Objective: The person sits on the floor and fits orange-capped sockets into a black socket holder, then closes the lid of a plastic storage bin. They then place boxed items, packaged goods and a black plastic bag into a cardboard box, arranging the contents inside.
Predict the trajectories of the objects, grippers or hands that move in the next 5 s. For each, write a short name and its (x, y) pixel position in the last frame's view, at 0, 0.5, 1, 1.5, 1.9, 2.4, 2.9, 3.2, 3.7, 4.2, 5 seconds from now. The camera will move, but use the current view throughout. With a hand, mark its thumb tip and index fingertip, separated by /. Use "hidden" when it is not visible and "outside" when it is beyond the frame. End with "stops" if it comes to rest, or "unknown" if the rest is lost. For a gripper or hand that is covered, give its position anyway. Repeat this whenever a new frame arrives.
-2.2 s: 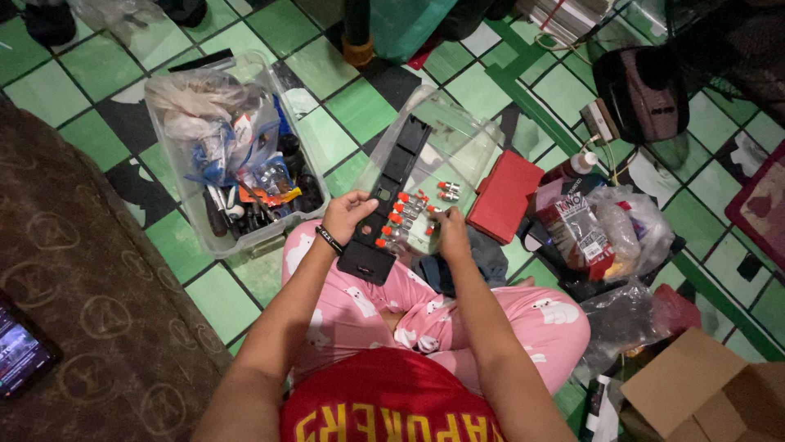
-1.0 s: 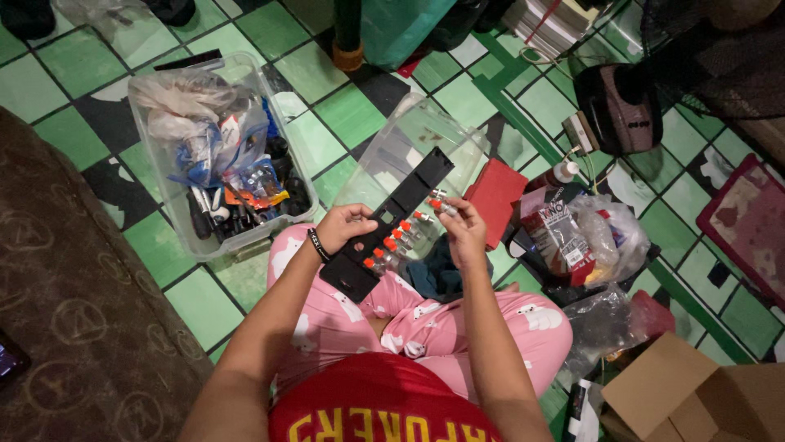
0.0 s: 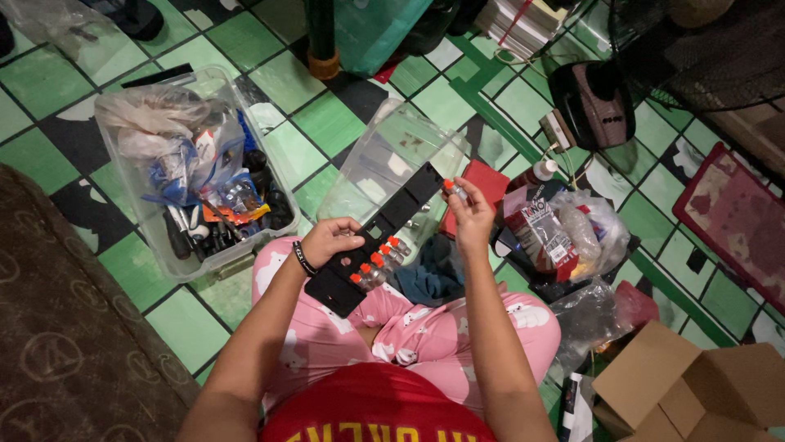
black socket holder: (375, 238) (369, 219) (365, 217) (365, 221) (368, 222) (369, 224) (368, 225) (368, 225) (368, 226) (369, 225) (364, 218)
orange-capped socket: (455, 190) (400, 213) (395, 210) (396, 213) (401, 216) (402, 218) (401, 219) (400, 218) (400, 219) (401, 217) (397, 210)
orange-capped socket: hidden hidden hidden hidden (442, 162) (441, 160) (442, 161) (446, 160) (442, 161) (429, 180) (406, 197)
left hand: (360, 240)/(362, 238) (350, 227)/(351, 223) (347, 224)/(349, 222) (348, 225)/(349, 223) (353, 226)/(353, 223) (353, 227)/(355, 226) (354, 228)/(354, 227) (354, 227)/(354, 227) (354, 228)/(355, 227) (354, 227)/(353, 226) (349, 223)/(350, 221)
right hand: (452, 196)/(458, 180) (405, 218)/(403, 202) (396, 227)/(398, 208) (400, 219)/(404, 201) (439, 174)/(439, 159) (439, 169)/(437, 155) (442, 169)/(438, 154) (445, 169)/(442, 155) (441, 169)/(438, 156) (426, 188)/(440, 151) (415, 221)/(409, 206)

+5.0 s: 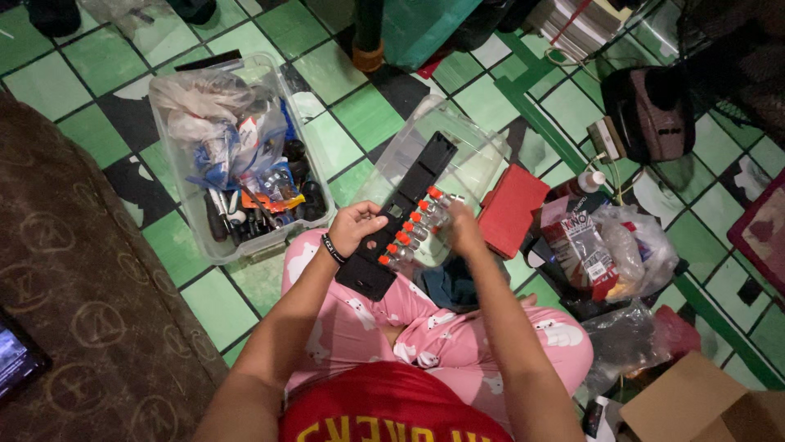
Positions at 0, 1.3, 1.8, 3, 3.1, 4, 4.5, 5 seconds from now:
orange-capped socket: hidden (475, 163) (445, 184) (451, 194) stops
right hand: (447, 222)/(442, 206) (472, 169)/(469, 154) (449, 189)/(445, 177) (473, 181)/(468, 170) (482, 171)/(477, 158) (485, 166)/(471, 159) (481, 166)/(468, 158) (473, 171)/(460, 164)

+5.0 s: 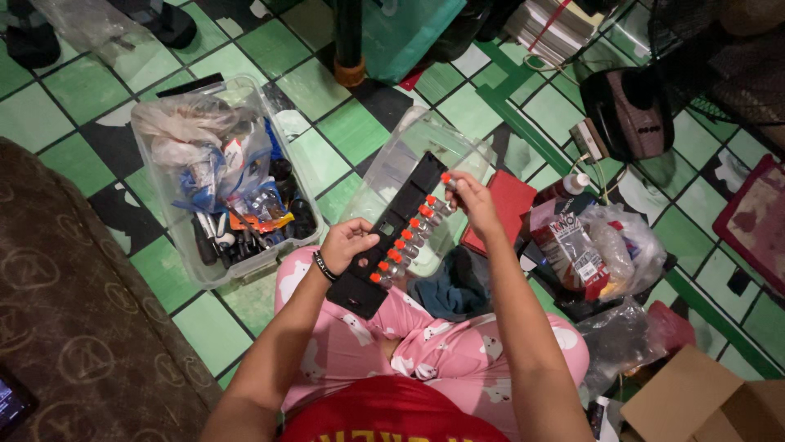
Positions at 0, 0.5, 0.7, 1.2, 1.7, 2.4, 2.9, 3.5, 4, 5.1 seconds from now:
orange-capped socket: (422, 227) (419, 226) (419, 225) (421, 228) (423, 230) (421, 230) (420, 228) (420, 228) (420, 228) (409, 211)
orange-capped socket: (433, 215) (430, 213) (429, 213) (431, 216) (434, 219) (432, 219) (430, 216) (429, 216) (430, 216) (416, 197)
orange-capped socket: (438, 205) (436, 202) (436, 202) (438, 205) (440, 209) (438, 209) (436, 205) (436, 207) (435, 205) (419, 187)
orange-capped socket: (450, 183) (442, 193) (442, 192) (444, 195) (445, 200) (445, 200) (443, 197) (442, 197) (441, 196) (422, 176)
orange-capped socket: (451, 201) (454, 193) (455, 190) (458, 183) (459, 175) (460, 175) (458, 175) (450, 185) (449, 186) (426, 165)
right hand: (459, 181)/(447, 175) (444, 197)/(439, 189) (438, 220)/(439, 203) (464, 189)/(458, 176) (462, 179)/(457, 166) (459, 184)/(458, 168) (457, 186)/(454, 167) (455, 190)/(451, 173) (456, 188)/(447, 177) (382, 282)/(382, 251)

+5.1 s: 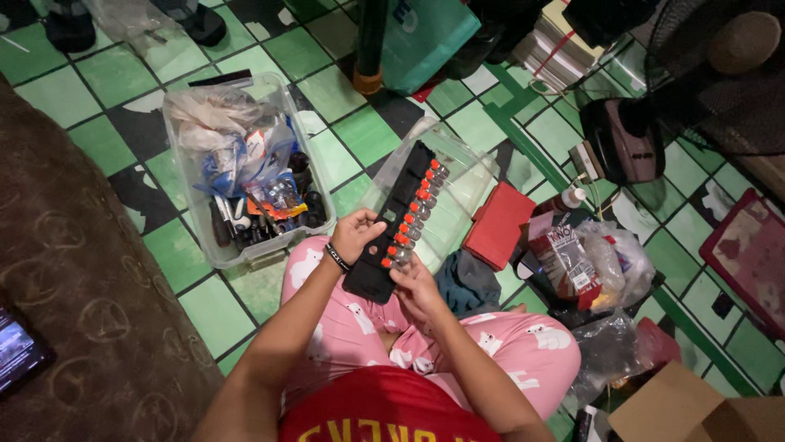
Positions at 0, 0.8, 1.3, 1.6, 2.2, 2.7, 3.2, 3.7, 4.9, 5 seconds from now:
black socket holder: (392, 221) (400, 213) (417, 206) (413, 207) (416, 208) (421, 220) (419, 288) (411, 302) (407, 286) (407, 290)
orange-capped socket: (429, 198) (430, 181) hidden hidden hidden hidden hidden hidden hidden hidden
orange-capped socket: (433, 188) (432, 170) hidden hidden hidden hidden hidden hidden hidden hidden
orange-capped socket: (437, 178) (434, 159) hidden hidden hidden hidden hidden hidden hidden hidden
orange-capped socket: (442, 168) (437, 146) hidden hidden hidden hidden hidden hidden hidden hidden
clear plastic sleeve: (606, 347) (606, 347) (606, 347) (606, 347) (593, 374) (587, 243) (501, 194) (464, 200) (435, 239) (434, 244)
left hand: (382, 225)/(380, 222) (391, 236)/(390, 219) (410, 234)/(406, 215) (407, 229)/(401, 214) (412, 234)/(405, 213) (411, 241)/(410, 224) (401, 297)/(409, 283) (394, 308)/(404, 293) (387, 300)/(390, 286) (387, 303)/(393, 287)
right hand: (391, 274)/(392, 247) (405, 275)/(407, 258) (440, 268)/(456, 247) (601, 314)/(615, 307) (611, 342)/(620, 342) (592, 248)/(591, 236) (498, 238)/(498, 210) (481, 258)/(476, 223) (430, 343)/(400, 310) (430, 347)/(397, 311)

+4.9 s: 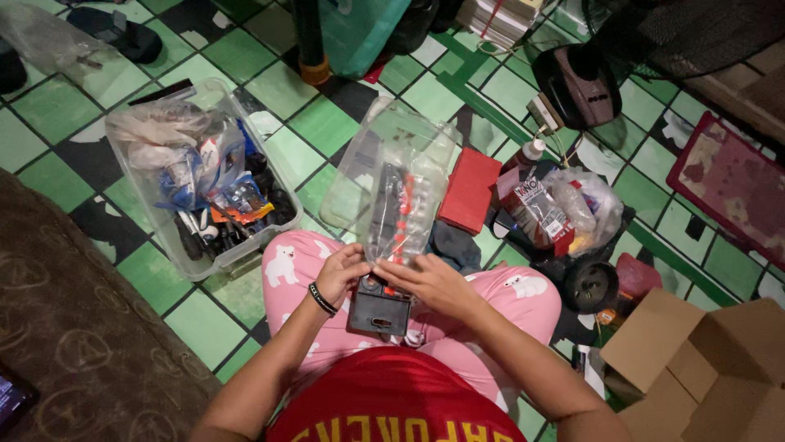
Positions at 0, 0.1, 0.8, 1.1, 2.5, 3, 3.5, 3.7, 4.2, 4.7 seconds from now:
black socket holder: (385, 249) (386, 254) (400, 262) (394, 265) (390, 300) (396, 301) (399, 298) (401, 293) (407, 275) (407, 276)
clear plastic sleeve: (406, 203) (407, 207) (417, 226) (399, 232) (389, 266) (393, 271) (394, 267) (395, 262) stops
left hand: (368, 267)/(369, 253) (369, 269)/(372, 254) (381, 286)/(383, 268) (380, 290)/(377, 262) (370, 283)/(363, 287) (372, 292)/(369, 293) (372, 287)/(369, 285) (378, 279)/(375, 280) (380, 257)/(377, 258) (387, 272)/(383, 271)
right hand: (412, 295)/(377, 269) (413, 299)/(375, 271) (429, 292)/(432, 272) (423, 294)/(421, 286) (425, 313)/(427, 302) (430, 314)/(433, 309) (435, 309)/(436, 304) (436, 304)/(435, 300) (441, 284)/(435, 280) (439, 285)/(437, 278)

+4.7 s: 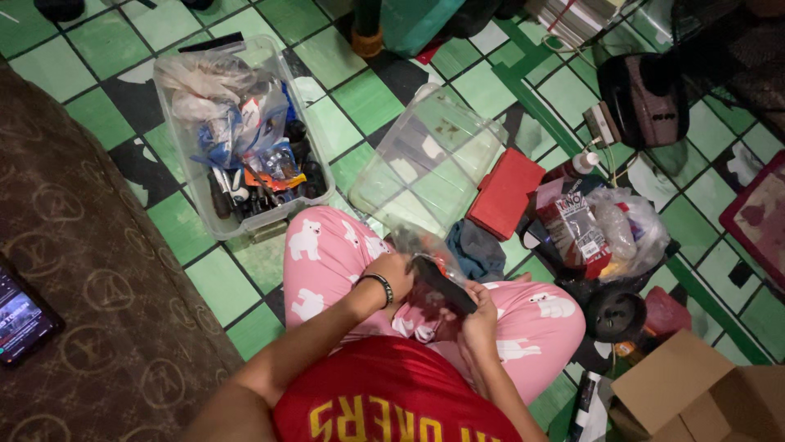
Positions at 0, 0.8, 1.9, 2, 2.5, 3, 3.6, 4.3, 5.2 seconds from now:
black socket holder: (434, 276) (407, 285) (327, 175) (294, 155) (234, 128) (236, 136) stops
clear plastic sleeve: (426, 257) (411, 261) (328, 148) (292, 127) (232, 105) (241, 112) stops
clear plastic bin lid: (426, 166) (426, 166) (426, 166) (426, 166) (426, 166) (426, 166) (426, 166) (436, 166) (343, 61)
left hand: (414, 269)/(409, 266) (392, 261)/(401, 276) (313, 208)/(315, 190) (284, 188)/(284, 168) (235, 157)/(233, 141) (225, 166)/(211, 151) (216, 178)/(192, 151) (386, 184)/(372, 165) (295, 130)/(283, 111)
right hand: (464, 292)/(464, 284) (443, 311)/(440, 307) (391, 286)/(389, 248) (391, 288)/(389, 251) (402, 296)/(400, 272) (401, 298)/(396, 275) (413, 288)/(415, 274) (441, 225)/(456, 217) (435, 224)/(453, 211)

